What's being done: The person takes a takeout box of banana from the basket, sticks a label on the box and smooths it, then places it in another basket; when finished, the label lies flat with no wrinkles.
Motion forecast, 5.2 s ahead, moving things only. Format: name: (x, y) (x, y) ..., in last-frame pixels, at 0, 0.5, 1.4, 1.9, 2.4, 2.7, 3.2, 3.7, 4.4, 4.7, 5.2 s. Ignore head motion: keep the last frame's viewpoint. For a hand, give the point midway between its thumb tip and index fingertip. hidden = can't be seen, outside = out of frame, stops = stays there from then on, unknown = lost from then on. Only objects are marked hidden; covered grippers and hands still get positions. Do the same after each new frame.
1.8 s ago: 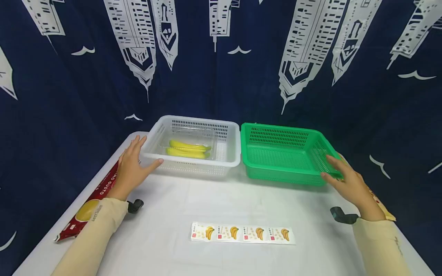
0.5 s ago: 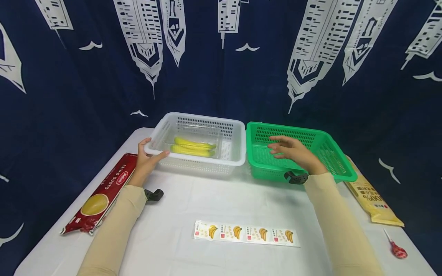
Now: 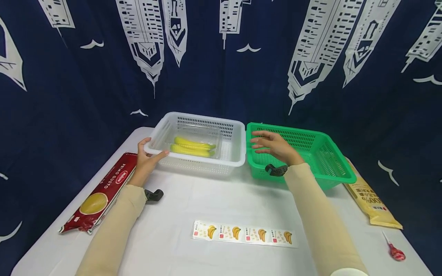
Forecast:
clear plastic box of bananas: (195, 141) (195, 141) (195, 141) (194, 141) (194, 141) (194, 141) (196, 139) (201, 130) (210, 130) (217, 137) (230, 156)
right hand: (258, 137) (240, 132) (223, 135) (221, 137) (219, 139) (218, 139) (219, 136) (227, 127) (246, 127) (256, 135) (271, 154)

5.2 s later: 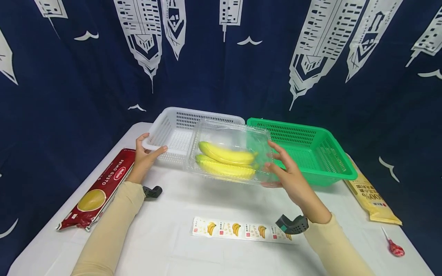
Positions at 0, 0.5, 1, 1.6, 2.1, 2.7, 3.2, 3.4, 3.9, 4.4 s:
clear plastic box of bananas: (230, 153) (238, 177) (246, 194) stops
left hand: (161, 140) (161, 140) (161, 140) (158, 139) (161, 138) (200, 181) (204, 221) (203, 228) (202, 231) (199, 232)
right hand: (272, 151) (282, 175) (287, 193) (283, 192) (283, 191) (277, 198) (250, 221) (237, 233) (217, 239) (210, 235)

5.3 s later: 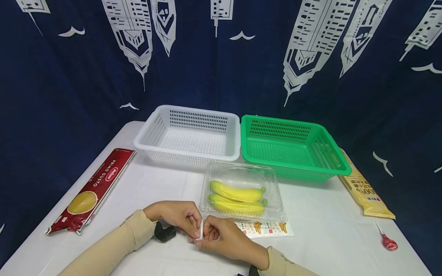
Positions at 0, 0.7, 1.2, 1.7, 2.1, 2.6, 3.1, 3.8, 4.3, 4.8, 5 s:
banana label sticker: (202, 229) (204, 233) (205, 226) (208, 222) (212, 214) (224, 200) (243, 178) (248, 177) (244, 181) stops
left hand: (202, 238) (190, 233) (191, 216) (207, 173) (216, 170) (219, 171) stops
right hand: (206, 241) (215, 242) (218, 229) (225, 222) (228, 213) (237, 197) (247, 179) (256, 180) (253, 182) stops

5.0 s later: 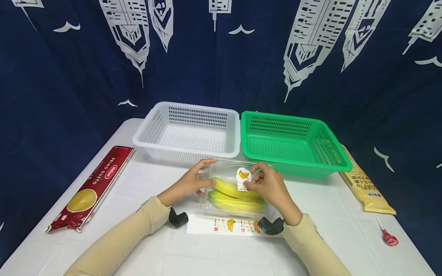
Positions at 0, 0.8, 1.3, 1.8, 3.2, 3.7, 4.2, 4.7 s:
clear plastic box of bananas: (240, 189) (240, 189) (240, 189) (241, 189) (242, 189) (242, 189) (245, 191) (248, 197)
banana label sticker: (244, 179) (244, 180) (244, 179) (244, 179) (244, 179) (244, 179) (246, 181) (251, 186)
right hand: (253, 180) (248, 181) (252, 176) (290, 162) (353, 160) (349, 159) stops

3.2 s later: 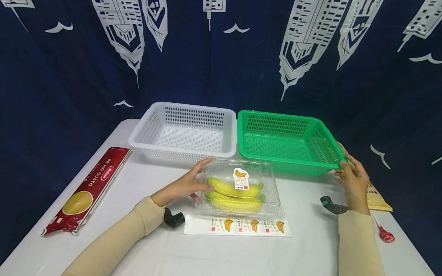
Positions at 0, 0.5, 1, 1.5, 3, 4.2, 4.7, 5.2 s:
clear plastic box of bananas: (238, 189) (239, 189) (241, 191) (244, 196) (266, 143) (283, 126) (283, 132) (284, 137)
banana label sticker: (241, 179) (241, 179) (243, 181) (248, 186) (266, 133) (284, 116) (286, 123) (287, 131)
left hand: (217, 173) (217, 173) (218, 175) (221, 177) (234, 128) (257, 114) (263, 119) (268, 122)

